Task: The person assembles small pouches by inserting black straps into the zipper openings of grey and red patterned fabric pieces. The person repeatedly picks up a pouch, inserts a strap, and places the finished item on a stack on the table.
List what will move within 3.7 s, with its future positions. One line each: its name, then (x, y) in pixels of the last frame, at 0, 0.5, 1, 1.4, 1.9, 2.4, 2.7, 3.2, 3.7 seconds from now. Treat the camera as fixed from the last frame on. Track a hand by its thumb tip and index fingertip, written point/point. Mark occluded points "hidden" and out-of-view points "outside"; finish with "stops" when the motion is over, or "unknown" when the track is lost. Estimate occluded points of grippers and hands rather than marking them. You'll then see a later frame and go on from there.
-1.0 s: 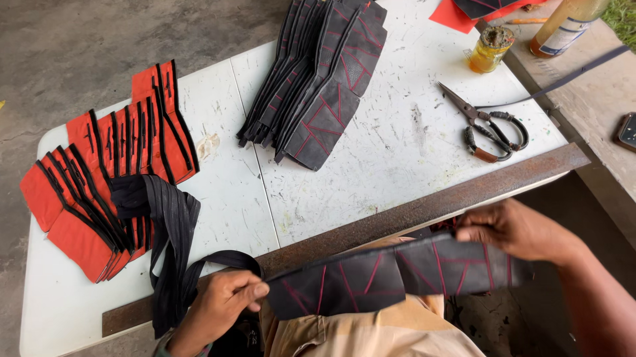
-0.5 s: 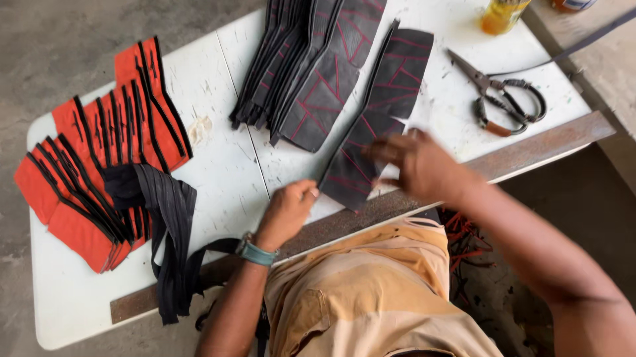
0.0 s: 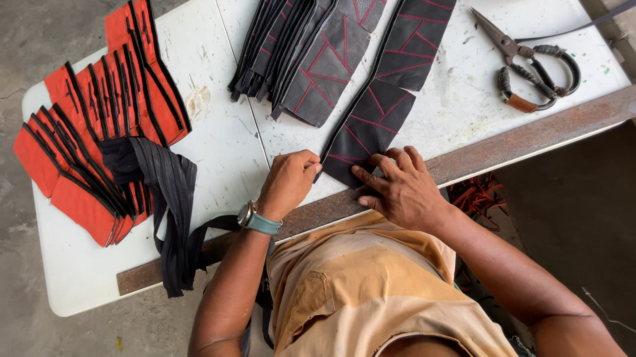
left hand: (319, 165)/(318, 160) (322, 174)/(326, 154) (321, 177)/(324, 134) (321, 177)/(336, 132) (322, 180)/(336, 132) (314, 171)/(319, 145) (332, 151)/(331, 133) (339, 157)/(334, 140) (337, 156)/(334, 142)
right hand: (361, 203)/(357, 170) (344, 178)/(340, 145) (338, 162)/(329, 143) (339, 178)/(326, 159) (338, 174)/(329, 157) (347, 198)/(340, 175) (353, 187)/(347, 169) (345, 135)/(339, 133) (351, 135)/(343, 128)

